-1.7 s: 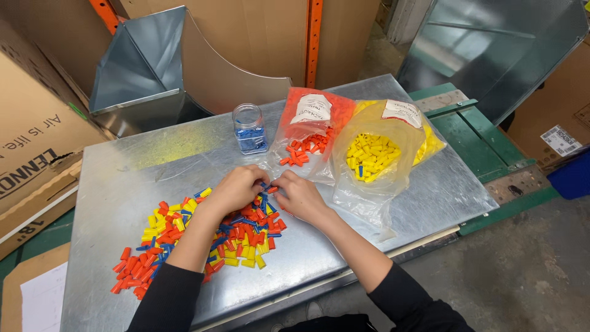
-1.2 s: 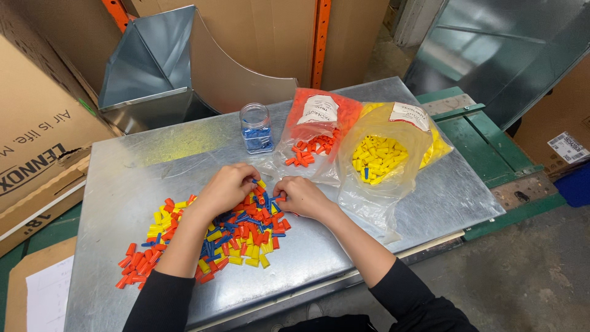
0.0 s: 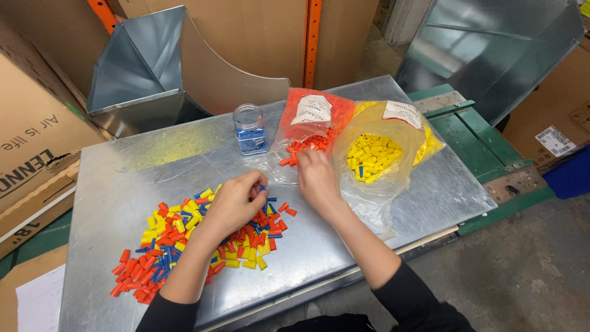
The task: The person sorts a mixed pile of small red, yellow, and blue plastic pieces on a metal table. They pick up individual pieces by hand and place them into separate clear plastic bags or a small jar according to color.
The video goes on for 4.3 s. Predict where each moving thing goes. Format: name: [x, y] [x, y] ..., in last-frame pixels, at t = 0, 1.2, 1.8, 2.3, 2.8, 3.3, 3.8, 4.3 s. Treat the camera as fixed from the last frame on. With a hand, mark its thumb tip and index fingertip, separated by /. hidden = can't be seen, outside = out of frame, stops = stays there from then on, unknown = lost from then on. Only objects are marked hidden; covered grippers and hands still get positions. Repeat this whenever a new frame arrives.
blue plastic anchor: [262, 188] [241, 165] hidden hidden hidden hidden hidden hidden
blue plastic anchor: [360, 172] [351, 190] [286, 161] [242, 124] hidden hidden hidden hidden
red wire connector: [291, 212] [291, 212] [291, 212] [291, 212] [291, 212] [300, 197] hidden hidden
red wire connector: [283, 207] [283, 207] [283, 207] [283, 207] [283, 207] [285, 205] [278, 196] [281, 155]
left hand: [264, 197]/[266, 189] [244, 169]/[245, 161] [221, 132]/[225, 125] [186, 236]/[191, 231] [250, 219]/[254, 212] [284, 209]/[288, 201] [278, 205]/[279, 199] [287, 161]/[286, 156]
right hand: [305, 170]/[299, 158] [353, 196]/[355, 191] [288, 169]/[284, 160] [244, 123]/[242, 121] [291, 218]/[291, 207] [300, 203]/[299, 196] [310, 158]/[308, 149] [297, 217]/[293, 215]

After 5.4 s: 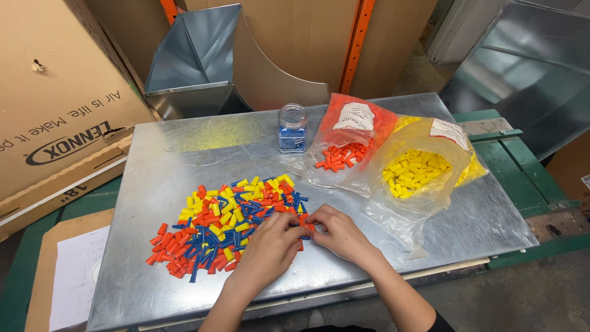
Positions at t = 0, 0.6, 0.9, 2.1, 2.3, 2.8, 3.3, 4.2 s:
red wire connector: [311, 228] [336, 178] hidden hidden hidden hidden hidden hidden
left hand: [296, 239]/[301, 227] [303, 235]/[310, 229] [303, 233]/[312, 230] [321, 159]/[326, 154] [304, 172]/[310, 167] [305, 227]/[308, 225] [316, 192]/[320, 184] [296, 185]/[301, 178]
right hand: [311, 232]/[307, 226] [336, 188]/[334, 183] [353, 158]/[352, 153] [315, 228]/[313, 219] [313, 226]/[314, 218] [356, 157]/[355, 151] [339, 201]/[333, 198] [323, 216]/[320, 211]

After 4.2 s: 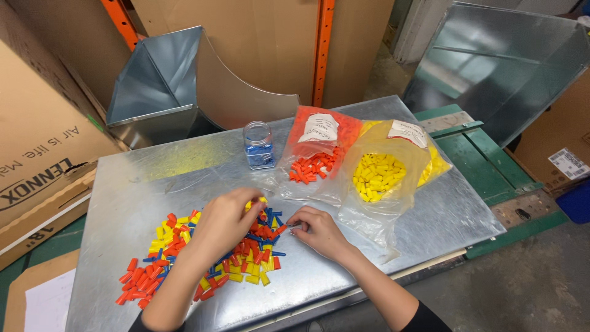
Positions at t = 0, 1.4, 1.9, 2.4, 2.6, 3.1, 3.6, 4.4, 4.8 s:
red wire connector: [281, 229] [319, 156] hidden hidden hidden hidden hidden hidden hidden
blue plastic anchor: hidden [284, 225] [283, 224] [289, 226] [284, 197] hidden hidden hidden hidden
blue plastic anchor: hidden hidden hidden hidden hidden hidden hidden [257, 201] [246, 133]
left hand: [258, 204]/[264, 196] [271, 232]/[272, 232] [284, 180]/[286, 174] [294, 168]/[299, 161] [255, 182]/[261, 177] [192, 254]/[197, 247] [257, 224]/[257, 216] [262, 206]/[259, 203] [247, 141]/[247, 134]
right hand: [294, 230]/[290, 225] [322, 162]/[322, 162] [287, 228]/[286, 222] [292, 229]/[293, 224] [287, 205]/[286, 197] [252, 135]/[252, 136] [279, 212]/[275, 207] [288, 214]/[287, 207] [290, 219]/[288, 212]

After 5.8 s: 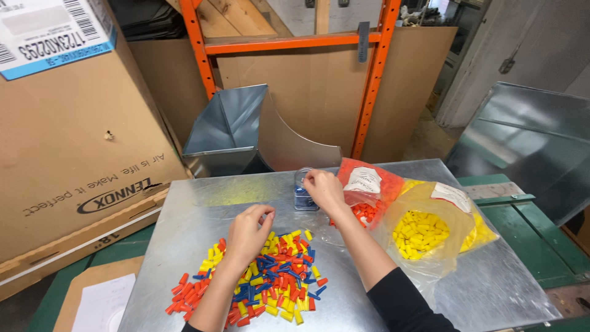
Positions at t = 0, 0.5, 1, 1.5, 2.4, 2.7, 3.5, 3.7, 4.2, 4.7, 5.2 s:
red wire connector: [322, 281] [322, 281] [322, 281] [322, 281] [322, 281] [348, 224] hidden hidden hidden hidden hidden
blue plastic anchor: hidden hidden hidden hidden hidden hidden hidden hidden [327, 249] [335, 226] [335, 183]
left hand: [272, 216]/[275, 213] [273, 243]/[277, 234] [303, 281]/[308, 276] [307, 304]/[311, 295] [319, 295]/[319, 290] [319, 293]/[318, 291] [304, 253]/[310, 251] [309, 245]/[317, 247] [309, 248]/[313, 249] [306, 198]/[312, 190] [306, 184]/[307, 177]
right hand: [306, 182]/[307, 182] [326, 212]/[320, 206] [352, 282]/[349, 277] [332, 293]/[329, 282] [329, 285]/[324, 280] [348, 231]/[346, 223] [321, 259]/[316, 250] [323, 261]/[324, 258] [326, 253]/[324, 245] [336, 232]/[331, 222] [333, 185]/[334, 180]

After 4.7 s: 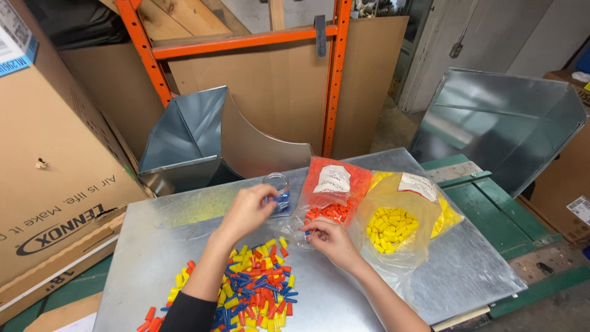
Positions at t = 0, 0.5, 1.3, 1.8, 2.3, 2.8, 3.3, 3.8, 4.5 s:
blue plastic anchor: [307, 233] [302, 190] hidden hidden hidden hidden hidden hidden hidden
yellow wire connector: outside outside outside outside outside outside [290, 331] [322, 318] [398, 287]
left hand: [274, 208]/[279, 199] [274, 192]/[274, 185] [187, 289]/[194, 283] [224, 313]/[229, 304] outside/[240, 326] outside outside outside [388, 243]/[389, 229]
right hand: [309, 239]/[303, 230] [300, 192]/[301, 186] [281, 187]/[277, 184] [314, 270]/[307, 265] [304, 303]/[298, 297] outside outside [319, 327]/[318, 318] [404, 293]/[408, 287]

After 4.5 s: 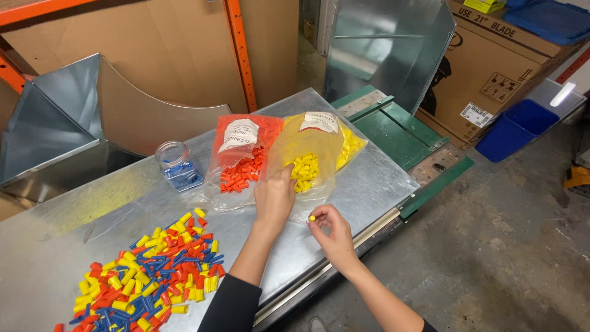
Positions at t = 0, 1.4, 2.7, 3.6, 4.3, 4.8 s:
yellow wire connector: [200, 295] hidden [298, 185] hidden hidden hidden
left hand: [292, 182]/[291, 168] [198, 304]/[198, 291] [241, 271]/[241, 266] [254, 201]/[256, 193] [204, 279]/[204, 266] [199, 278]/[210, 267]
right hand: [311, 223]/[314, 216] [210, 298]/[203, 286] [302, 190]/[300, 178] [297, 228]/[291, 223] [227, 274]/[218, 269] [247, 181]/[247, 179]

